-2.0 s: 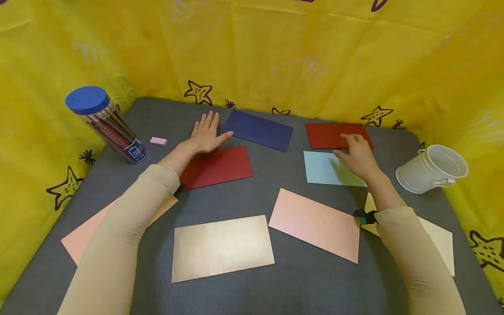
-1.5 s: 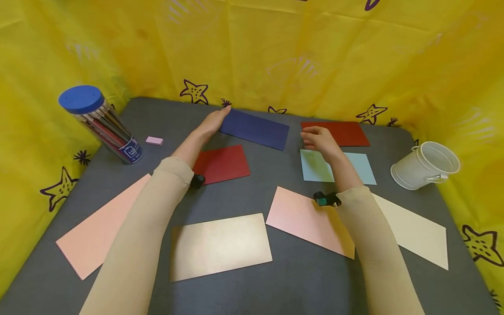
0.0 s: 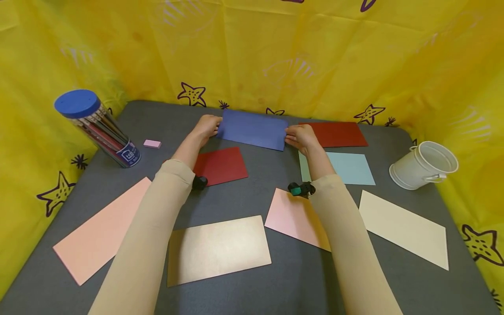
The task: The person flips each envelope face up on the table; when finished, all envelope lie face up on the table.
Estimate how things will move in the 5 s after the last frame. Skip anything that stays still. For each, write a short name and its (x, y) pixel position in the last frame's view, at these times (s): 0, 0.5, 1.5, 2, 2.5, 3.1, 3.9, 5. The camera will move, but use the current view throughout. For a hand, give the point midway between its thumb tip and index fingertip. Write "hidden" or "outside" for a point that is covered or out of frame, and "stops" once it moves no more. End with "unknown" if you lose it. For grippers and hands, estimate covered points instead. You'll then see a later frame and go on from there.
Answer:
dark blue envelope: (253, 129) (254, 127) (255, 119) (252, 121) (250, 123) stops
left hand: (216, 117) (216, 120) (216, 114) (214, 115) (213, 120) (208, 125) (207, 126) (214, 157)
right hand: (285, 127) (286, 125) (289, 121) (284, 121) (281, 127) (276, 132) (276, 131) (244, 160)

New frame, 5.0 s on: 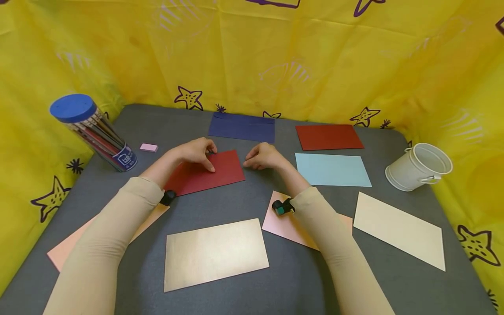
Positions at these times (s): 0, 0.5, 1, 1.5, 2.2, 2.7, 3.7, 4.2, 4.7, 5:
crimson red envelope: (206, 173) (206, 173) (211, 168) (228, 158) (251, 141) (249, 137) (244, 141) (242, 142) stops
left hand: (211, 160) (212, 162) (217, 155) (212, 147) (207, 140) (207, 139) (205, 132) (202, 135) stops
right hand: (241, 162) (237, 168) (241, 164) (261, 156) (286, 146) (284, 142) (280, 142) (275, 143) (273, 143) (271, 143)

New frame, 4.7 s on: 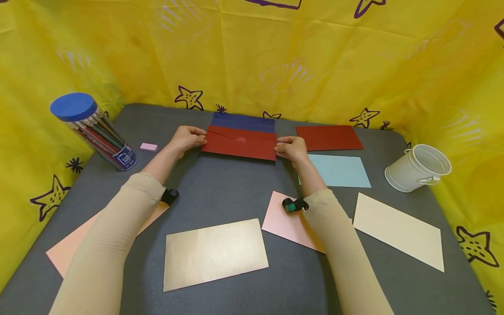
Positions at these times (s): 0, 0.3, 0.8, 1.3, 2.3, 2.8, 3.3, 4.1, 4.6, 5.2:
peach pink envelope: (72, 243) (72, 243) (72, 243) (72, 243) (72, 243) (72, 243) (72, 243) (116, 233) (163, 209) (205, 177)
left hand: (202, 136) (201, 136) (201, 135) (201, 135) (222, 145) (215, 181) (164, 187) (150, 199) (192, 176) (226, 148)
right hand: (273, 144) (271, 143) (271, 141) (272, 140) (259, 150) (246, 169) (220, 181) (216, 184) (211, 182) (233, 162)

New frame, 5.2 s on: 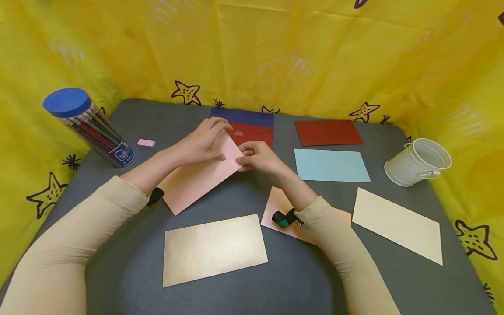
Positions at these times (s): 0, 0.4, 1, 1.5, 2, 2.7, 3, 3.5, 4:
peach pink envelope: (201, 173) (227, 148) (245, 132) (245, 130) (240, 139) (237, 146) (238, 149) (238, 168) (236, 158)
left hand: (224, 144) (212, 136) (198, 137) (199, 135) (196, 131) (196, 137) (197, 137) (212, 156) (219, 153)
right hand: (231, 158) (258, 144) (279, 140) (281, 138) (276, 137) (273, 141) (277, 141) (269, 140) (270, 133)

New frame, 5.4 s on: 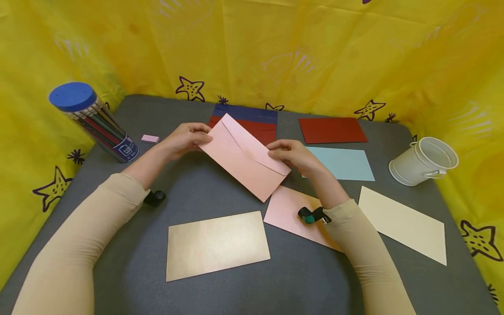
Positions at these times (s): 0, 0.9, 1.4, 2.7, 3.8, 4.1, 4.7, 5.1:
peach pink envelope: (245, 157) (241, 150) (238, 149) stops
left hand: (209, 136) (200, 146) (199, 147) (202, 146) (270, 181) (278, 191) (275, 196) (275, 196)
right hand: (265, 151) (277, 144) (273, 146) (273, 146) (288, 176) (297, 188) (305, 205) (306, 205)

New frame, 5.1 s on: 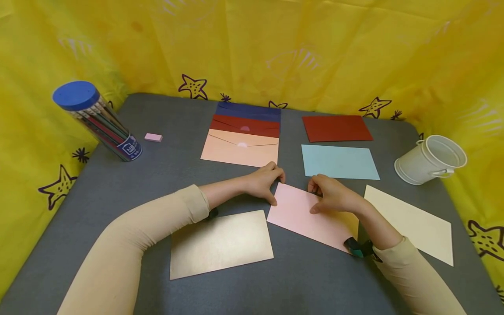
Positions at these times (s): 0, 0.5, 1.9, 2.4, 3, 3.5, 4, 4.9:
light pink envelope: (313, 217) (316, 204) (280, 144) (276, 137) (273, 143) (262, 147) (250, 157) (238, 168)
left hand: (278, 195) (277, 182) (236, 137) (230, 128) (228, 132) (221, 131) (211, 142) (201, 151)
right hand: (309, 204) (311, 186) (318, 153) (314, 148) (311, 146) (303, 149) (288, 159) (274, 167)

